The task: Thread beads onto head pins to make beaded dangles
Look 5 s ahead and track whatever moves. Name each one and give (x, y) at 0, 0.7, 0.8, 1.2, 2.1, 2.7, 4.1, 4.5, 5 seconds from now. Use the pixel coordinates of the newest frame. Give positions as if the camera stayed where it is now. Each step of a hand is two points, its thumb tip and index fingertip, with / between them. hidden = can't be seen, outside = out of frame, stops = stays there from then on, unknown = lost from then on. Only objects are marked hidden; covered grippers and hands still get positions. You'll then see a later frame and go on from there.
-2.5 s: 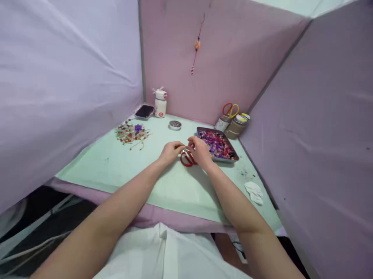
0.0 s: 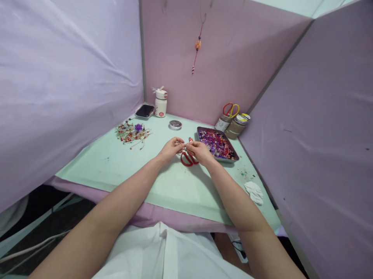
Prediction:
left hand: (186, 145)/(183, 142) (189, 148)/(187, 149) (188, 146)/(187, 148) (187, 142)/(185, 144) (183, 140)/(183, 141) (176, 136)/(173, 136) (188, 145)/(186, 147) stops
right hand: (185, 144)/(188, 149) (186, 144)/(186, 146) (188, 141)/(187, 142) (187, 141)/(187, 144) (183, 149)/(182, 149) (178, 152)/(182, 150) (187, 141)/(186, 144) (187, 141)/(186, 144) (210, 145)/(209, 146)

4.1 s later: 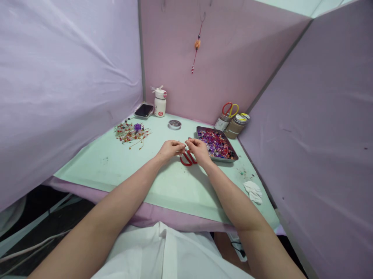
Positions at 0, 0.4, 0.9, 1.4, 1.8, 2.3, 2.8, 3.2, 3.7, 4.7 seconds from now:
right hand: (186, 141)/(186, 143) (186, 141)/(185, 143) (210, 144)/(208, 146) (209, 152)/(207, 153) (208, 149)/(206, 150) (192, 142)/(191, 140) (191, 142)/(192, 140) (190, 143)/(191, 141) (190, 143)/(190, 141) (189, 146)/(189, 141)

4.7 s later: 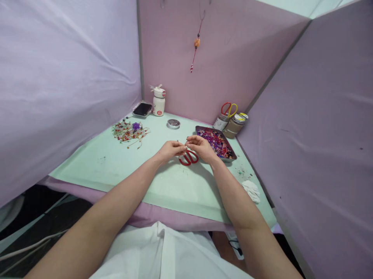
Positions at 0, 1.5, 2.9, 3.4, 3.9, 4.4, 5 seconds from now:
right hand: (187, 146)/(188, 140) (207, 151)/(206, 152) (190, 141)/(189, 141) (189, 142)/(188, 141) (187, 143)/(186, 142) stops

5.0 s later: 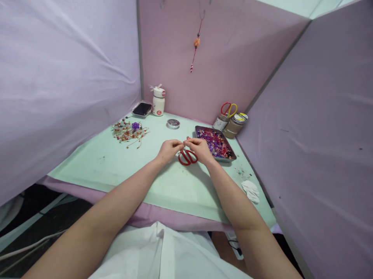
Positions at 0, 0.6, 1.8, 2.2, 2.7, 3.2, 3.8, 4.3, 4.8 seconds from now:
right hand: (185, 142)/(184, 143) (187, 141)/(186, 143) (187, 140)/(186, 142) (187, 139)/(185, 142) (186, 139)/(184, 141) (208, 142)/(206, 142) (207, 151)/(207, 152) (197, 140)/(197, 138) (192, 141)/(191, 139)

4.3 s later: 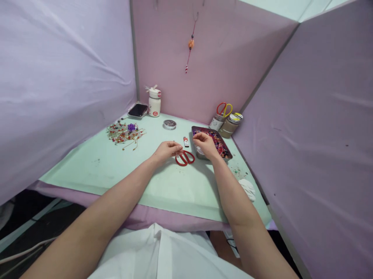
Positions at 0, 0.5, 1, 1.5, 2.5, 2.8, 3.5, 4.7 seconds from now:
left hand: (184, 146)/(183, 148) (185, 146)/(183, 149) (184, 146)/(183, 148) (185, 147)/(183, 149) (184, 145)/(182, 147) (183, 144)/(181, 146) (180, 142)/(179, 144) (179, 140)/(177, 141)
right hand: (194, 140)/(194, 139) (188, 141)/(187, 140) (188, 143)/(187, 141) (188, 143)/(187, 142) (185, 146)/(184, 143) (184, 145)/(184, 143) (184, 139)/(185, 141) (184, 140)/(182, 138)

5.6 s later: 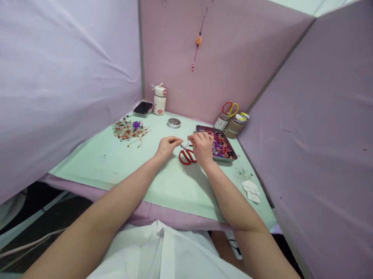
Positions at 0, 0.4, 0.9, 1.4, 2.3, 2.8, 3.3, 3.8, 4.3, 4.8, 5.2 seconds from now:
left hand: (184, 141)/(183, 141) (184, 141)/(183, 141) (183, 142)/(183, 142) (183, 142)/(183, 142) (183, 143)/(184, 143) (185, 143)/(185, 144) (186, 143)/(185, 145) (186, 141)/(183, 141) (180, 137)/(178, 138) (174, 133)/(173, 135) (168, 133)/(165, 135)

